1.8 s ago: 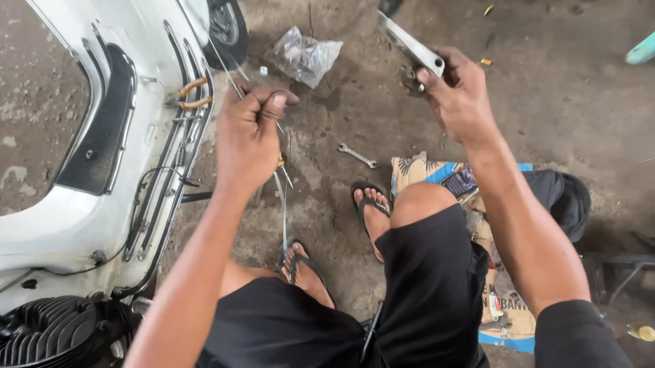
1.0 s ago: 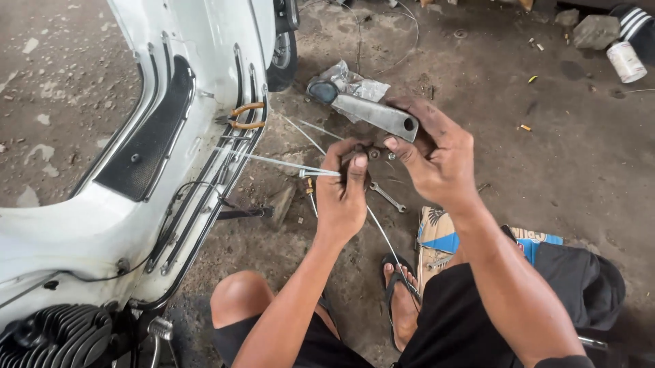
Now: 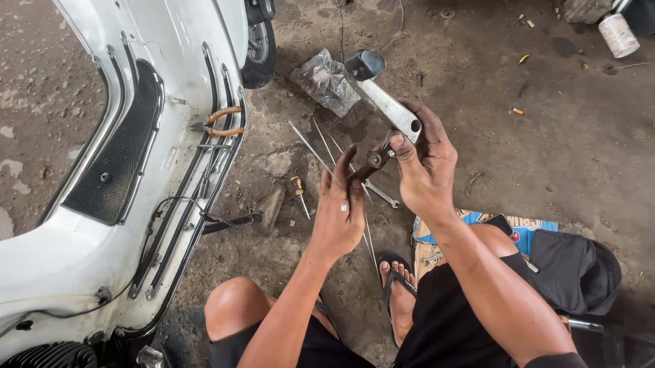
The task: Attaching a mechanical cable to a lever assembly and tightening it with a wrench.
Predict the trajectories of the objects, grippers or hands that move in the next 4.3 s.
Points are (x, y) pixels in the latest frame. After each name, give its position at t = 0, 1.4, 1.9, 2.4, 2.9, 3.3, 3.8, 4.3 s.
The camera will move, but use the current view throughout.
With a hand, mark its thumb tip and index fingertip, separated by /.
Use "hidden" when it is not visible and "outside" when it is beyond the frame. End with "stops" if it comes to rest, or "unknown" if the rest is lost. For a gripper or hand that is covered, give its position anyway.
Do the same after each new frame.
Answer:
silver metal lever with black rubber pad: (387, 103) (404, 112) (387, 128) (373, 137) (373, 143) (373, 142) (367, 144) (361, 139)
thin steel cable: (366, 223) (376, 240) (369, 231) (364, 225) (309, 186) (354, 230) (355, 224) (344, 221)
left hand: (358, 180)/(359, 147) (371, 195)/(378, 181) (350, 186)/(350, 164) (364, 183)/(350, 167) (373, 184)/(353, 162) (369, 186)/(355, 165) (362, 184)/(351, 168) (347, 181)/(339, 169)
right hand: (403, 136)/(409, 108) (420, 126)/(428, 133) (393, 141)/(409, 140) (389, 146)/(401, 146) (389, 153)/(400, 151) (389, 151)/(400, 149) (381, 152)/(392, 146) (364, 180)/(362, 161)

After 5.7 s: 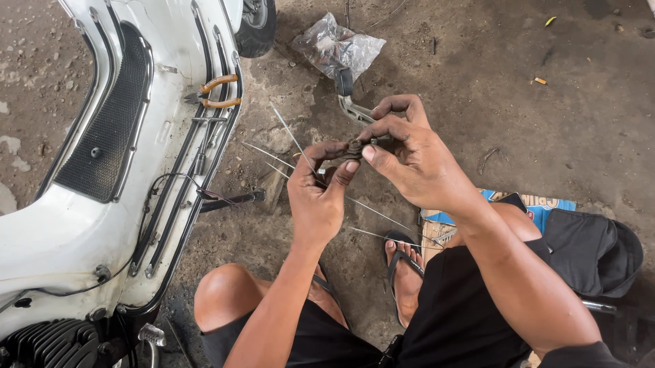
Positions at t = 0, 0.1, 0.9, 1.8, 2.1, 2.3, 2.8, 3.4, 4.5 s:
silver metal lever with black rubber pad: (356, 111) (356, 111) (392, 85) (419, 66) (418, 60) (412, 63) (412, 63) (406, 73) (399, 92)
thin steel cable: (352, 199) (352, 199) (373, 216) (372, 221) (370, 218) (365, 214) (332, 182) (332, 178) (301, 181)
left hand: (356, 160)/(344, 144) (356, 160)/(346, 148) (355, 183)/(371, 178) (364, 186)/(365, 204) (363, 184)/(366, 201) (357, 179)/(366, 193) (368, 176)/(380, 176) (373, 174)/(381, 169) (365, 168)/(363, 155)
right hand: (369, 147)/(363, 141) (371, 149)/(363, 143) (393, 126)/(391, 115) (386, 126)/(387, 114) (382, 123)/(381, 113) (372, 126)/(373, 116) (376, 133)/(375, 118) (377, 139)/(379, 127) (385, 152)/(381, 139)

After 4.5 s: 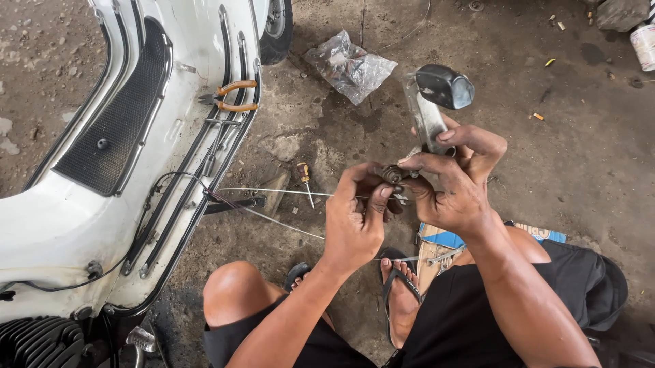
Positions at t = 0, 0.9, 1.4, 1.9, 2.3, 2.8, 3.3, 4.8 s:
silver metal lever with black rubber pad: (430, 119) (427, 111) (414, 123) (392, 134) (393, 128) (390, 121) (365, 145) (378, 143)
thin steel cable: (323, 194) (332, 185) (335, 183) (337, 171) (333, 174) (335, 170) (374, 200) (357, 200)
left hand: (390, 188)/(387, 174) (395, 184)/(392, 185) (398, 182)/(393, 181) (396, 187)/(381, 166) (400, 186)/(379, 162) (391, 189)/(382, 164) (356, 193)/(362, 175) (325, 176)/(333, 161)
right hand: (411, 174)/(406, 161) (410, 168)/(407, 156) (406, 162)/(397, 162) (415, 166)/(395, 167) (416, 165)/(399, 163) (424, 162)/(401, 157) (423, 169)/(394, 173) (402, 180)/(388, 169)

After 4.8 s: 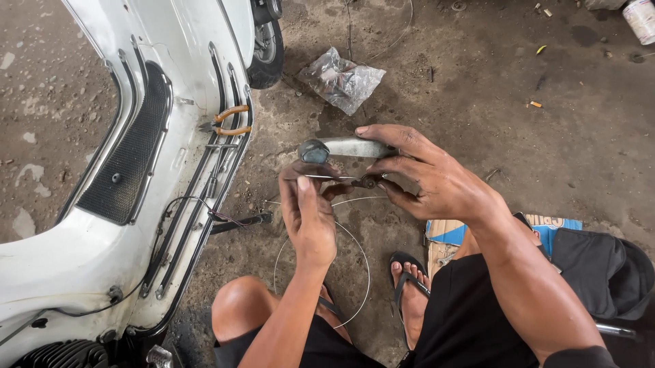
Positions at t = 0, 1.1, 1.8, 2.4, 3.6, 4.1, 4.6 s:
silver metal lever with black rubber pad: (352, 147) (360, 127) (353, 135) (346, 137) (351, 133) (352, 130) (353, 128)
thin steel cable: (338, 202) (299, 158) (288, 155) (284, 156) (295, 144) (273, 144) (277, 142)
left hand: (305, 183)/(312, 168) (151, 184)/(148, 163) (198, 158)/(203, 150) (178, 168)/(191, 153) (299, 162)/(325, 156) (251, 164)/(240, 134) (324, 161)/(322, 164)
right hand: (381, 179)/(363, 171) (397, 160)/(379, 156) (392, 166)/(374, 164) (404, 160)/(371, 168) (400, 158)/(378, 163) (399, 156)/(376, 160) (409, 156)/(377, 157)

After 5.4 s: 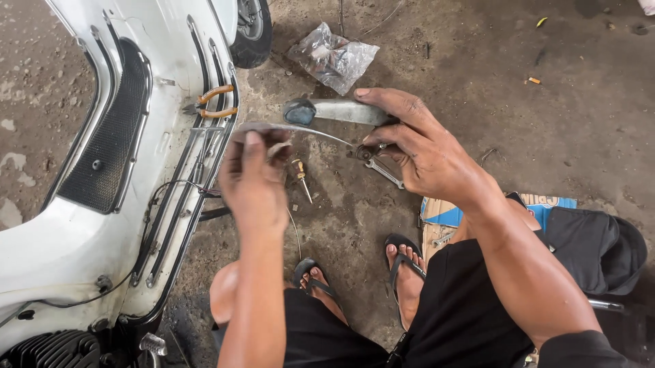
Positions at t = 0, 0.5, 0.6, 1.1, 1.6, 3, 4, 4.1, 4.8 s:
silver metal lever with black rubber pad: (342, 110) (341, 108) (344, 105) (344, 105) (347, 104) (336, 130) (351, 113) stops
thin steel cable: (256, 126) (240, 135) (234, 120) (232, 138) (236, 146) (263, 175) (265, 192) stops
left hand: (259, 139)/(264, 133) (185, 139)/(202, 132) (149, 153)/(179, 132) (186, 150)/(193, 130) (168, 155)/(181, 145) (322, 158)/(328, 146) (337, 165)/(347, 163) (341, 166)/(349, 164) (329, 163)/(337, 162)
right hand: (398, 139)/(367, 142) (391, 140)/(366, 141) (409, 139)/(369, 138) (404, 137)/(370, 138) (400, 136)/(370, 138) (364, 165)/(363, 152) (371, 155)/(373, 141) stops

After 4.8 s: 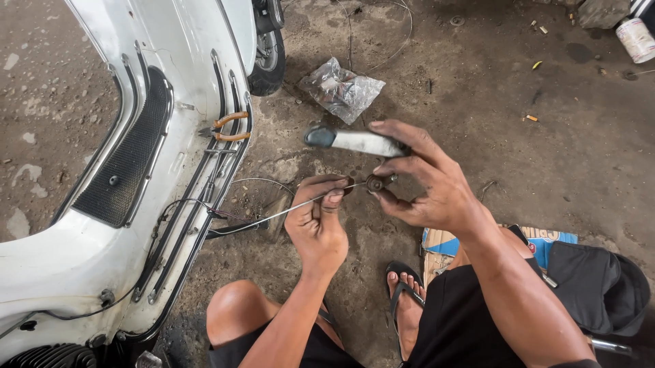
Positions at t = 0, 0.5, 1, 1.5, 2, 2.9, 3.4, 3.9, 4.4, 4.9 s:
silver metal lever with black rubber pad: (360, 142) (356, 150) (348, 158) (335, 166) (310, 176) (312, 179) (313, 184) (322, 189) (356, 181) (358, 217)
thin steel cable: (274, 216) (269, 205) (267, 195) (264, 187) (245, 198) (247, 211) (251, 217) (259, 223) (282, 253) (270, 245)
left hand: (334, 190)/(341, 189) (322, 191)/(329, 186) (325, 193)/(333, 179) (359, 195)/(340, 163) (343, 180)/(325, 167) (339, 192)/(314, 185) (343, 192)/(316, 192) (349, 187)/(323, 192) (370, 208)/(381, 202) (358, 192)/(356, 179)
right hand: (375, 185)/(378, 168) (370, 195)/(374, 177) (378, 193)/(373, 179) (376, 197)/(369, 182) (358, 186)/(370, 177) (364, 174)/(373, 168) (372, 171)/(373, 160) (367, 173)/(371, 159) (390, 153)/(389, 142) (377, 175)/(382, 155)

